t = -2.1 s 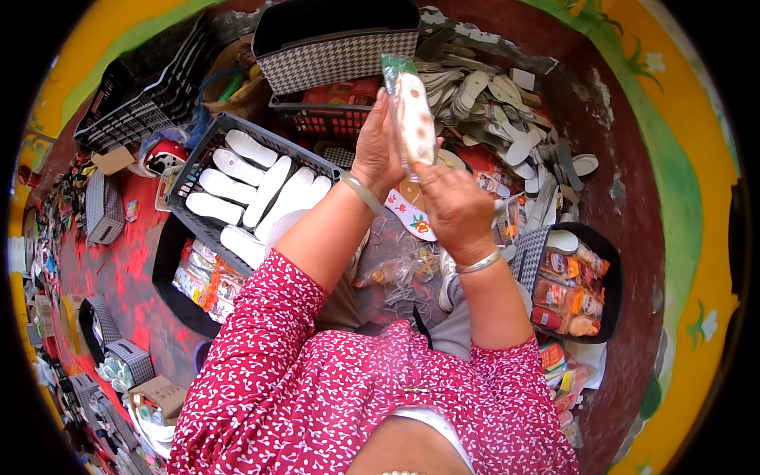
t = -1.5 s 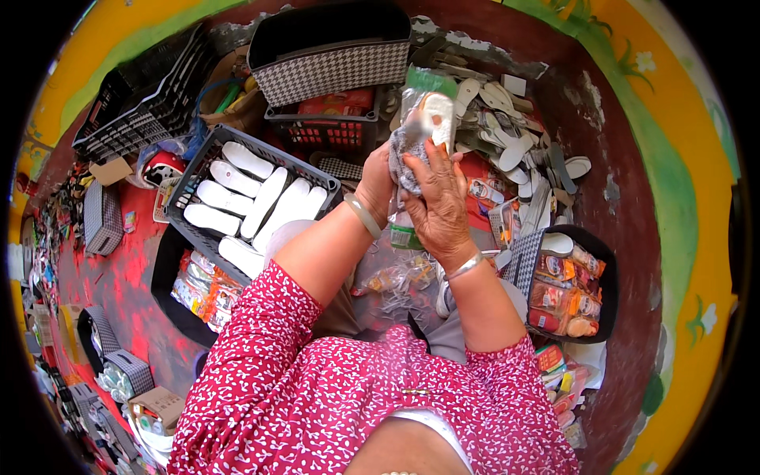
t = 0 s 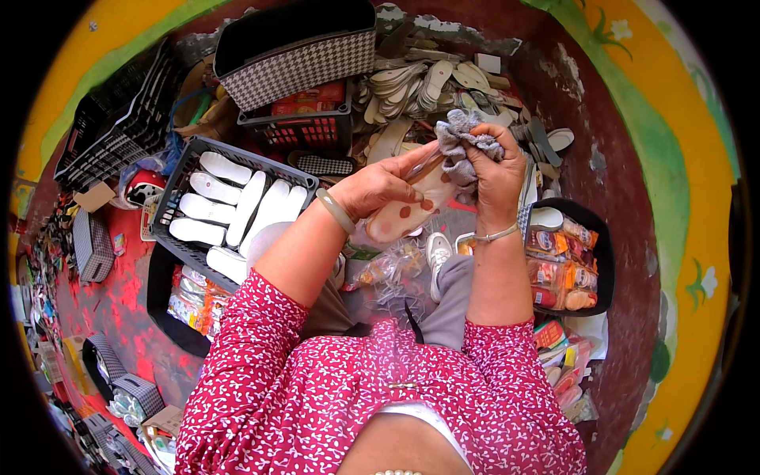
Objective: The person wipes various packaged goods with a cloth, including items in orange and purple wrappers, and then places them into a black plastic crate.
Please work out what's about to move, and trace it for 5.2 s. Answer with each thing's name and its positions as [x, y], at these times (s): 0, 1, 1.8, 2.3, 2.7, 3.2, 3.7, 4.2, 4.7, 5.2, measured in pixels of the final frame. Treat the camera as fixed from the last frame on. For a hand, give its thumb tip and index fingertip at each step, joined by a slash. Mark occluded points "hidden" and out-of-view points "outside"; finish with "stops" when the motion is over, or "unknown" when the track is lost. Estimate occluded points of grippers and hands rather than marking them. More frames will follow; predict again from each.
brown-dotted insoles in clear and green wrapper: [413, 202] [382, 145] [335, 114] [386, 126] [386, 122] [372, 117] [312, 99] [344, 108] [365, 106] [372, 95]
grey wiping cloth: [464, 144] [383, 150] [430, 181] [406, 208] [421, 201] [422, 197] [445, 178] [442, 124] [408, 153] [415, 159]
left hand: [414, 197]/[443, 144] [365, 118]/[377, 104] [320, 94]/[325, 63] [391, 122]/[388, 82] [380, 111]/[391, 90] [384, 112]/[396, 103] [304, 87]/[312, 74] [347, 100]/[367, 94] [368, 102]/[400, 99] [384, 102]/[395, 90]
right hand: [463, 144]/[471, 133] [391, 170]/[378, 146] [482, 138]/[438, 131] [404, 184]/[392, 163] [418, 173]/[407, 156] [415, 179]/[407, 166] [464, 153]/[452, 149] [452, 148]/[448, 112] [417, 141]/[421, 117] [421, 139]/[422, 121]

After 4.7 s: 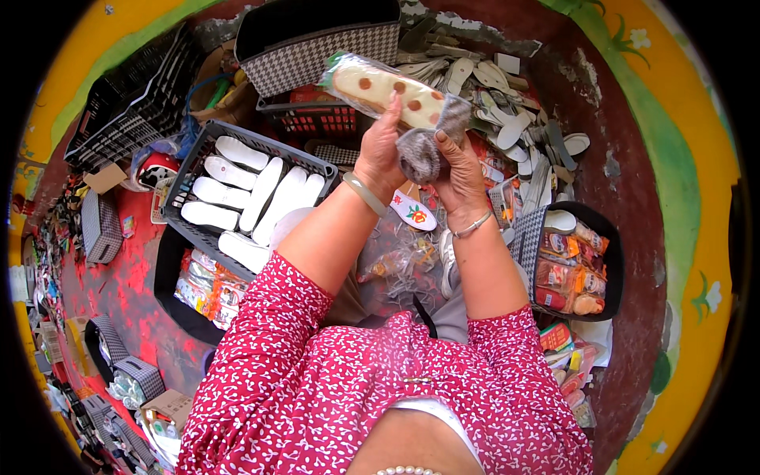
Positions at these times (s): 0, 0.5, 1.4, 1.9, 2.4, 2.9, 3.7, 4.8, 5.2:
brown-dotted insoles in clear and green wrapper: [389, 96] [398, 85] [376, 93] [368, 92] [438, 148] [449, 160] [453, 191] [446, 126] [450, 147]
grey wiping cloth: [430, 145] [437, 151] [427, 172] [512, 138] [452, 128] [498, 144] [517, 153] [457, 164] [458, 188]
left hand: [393, 92]/[424, 92] [410, 92]/[420, 82] [378, 89]/[393, 81] [371, 80]/[382, 69] [430, 130]/[462, 128] [460, 152]/[465, 122] [451, 208]/[458, 191] [445, 147]/[449, 136] [449, 175]/[457, 162]
right hand: [440, 133]/[444, 111] [444, 131]/[444, 114] [430, 148]/[421, 142] [541, 140]/[535, 121] [439, 146]/[465, 111] [528, 137]/[502, 123] [517, 132]/[521, 115] [491, 131]/[464, 123] [481, 138]/[474, 131]

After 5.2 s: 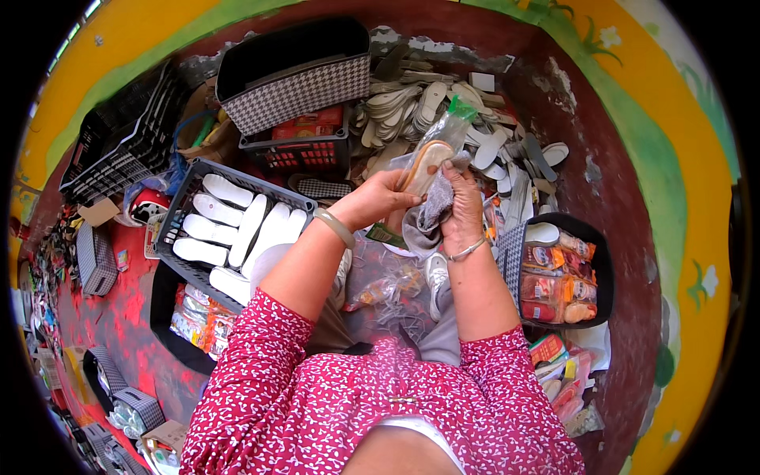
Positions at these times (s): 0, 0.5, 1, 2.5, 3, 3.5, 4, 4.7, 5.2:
brown-dotted insoles in clear and green wrapper: [420, 175] [426, 195] [432, 182] [433, 162] [429, 163] [428, 151] [400, 158] [375, 186] [419, 171]
grey wiping cloth: [430, 214] [451, 205] [395, 161] [384, 137] [362, 159] [403, 173] [393, 175] [351, 152] [313, 135]
left hand: [420, 202]/[428, 189] [419, 217]/[425, 210] [424, 196]/[431, 185] [367, 130]/[372, 118] [340, 129]/[360, 118] [408, 162]/[398, 147] [401, 154]/[405, 144] [348, 125]/[349, 112] [283, 117]/[298, 105]
right hand: [448, 163]/[442, 157] [477, 160]/[473, 161] [449, 158]/[427, 151] [445, 165]/[444, 151] [437, 167]/[437, 150] [427, 168]/[431, 151] [413, 171]/[414, 149] [394, 196]/[391, 174] [438, 185]/[433, 163]

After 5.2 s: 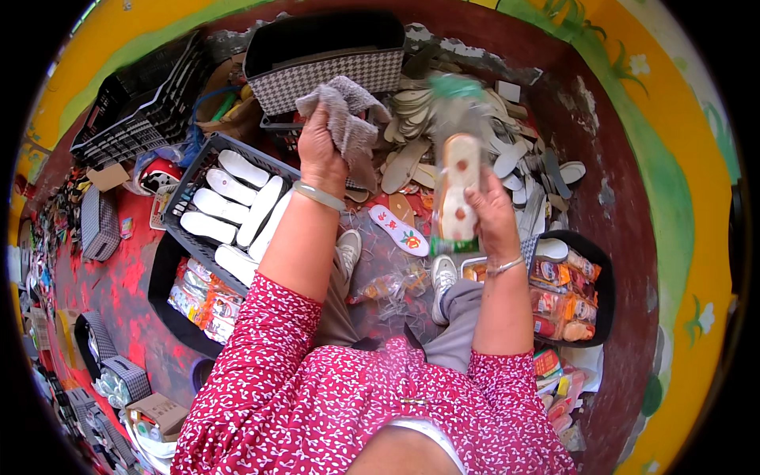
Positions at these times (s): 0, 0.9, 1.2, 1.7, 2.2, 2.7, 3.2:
brown-dotted insoles in clear and green wrapper: [458, 172] [541, 176] [578, 204] [636, 306] [585, 269] [579, 264] [590, 261]
grey wiping cloth: [348, 121] [431, 185] [436, 193] [426, 179] [432, 186] [428, 190] [404, 155]
left hand: [320, 98]/[337, 89] [444, 179]/[449, 164] [440, 168]/[446, 161] [431, 144]/[435, 140] [434, 163]/[438, 161] [428, 169]/[432, 164] [391, 115]/[402, 110]
right hand: [467, 189]/[465, 166] [505, 166]/[496, 157] [550, 183]/[543, 172] [626, 309]/[629, 306] [588, 276]/[591, 268] [577, 274]/[584, 260] [517, 182]/[514, 169]

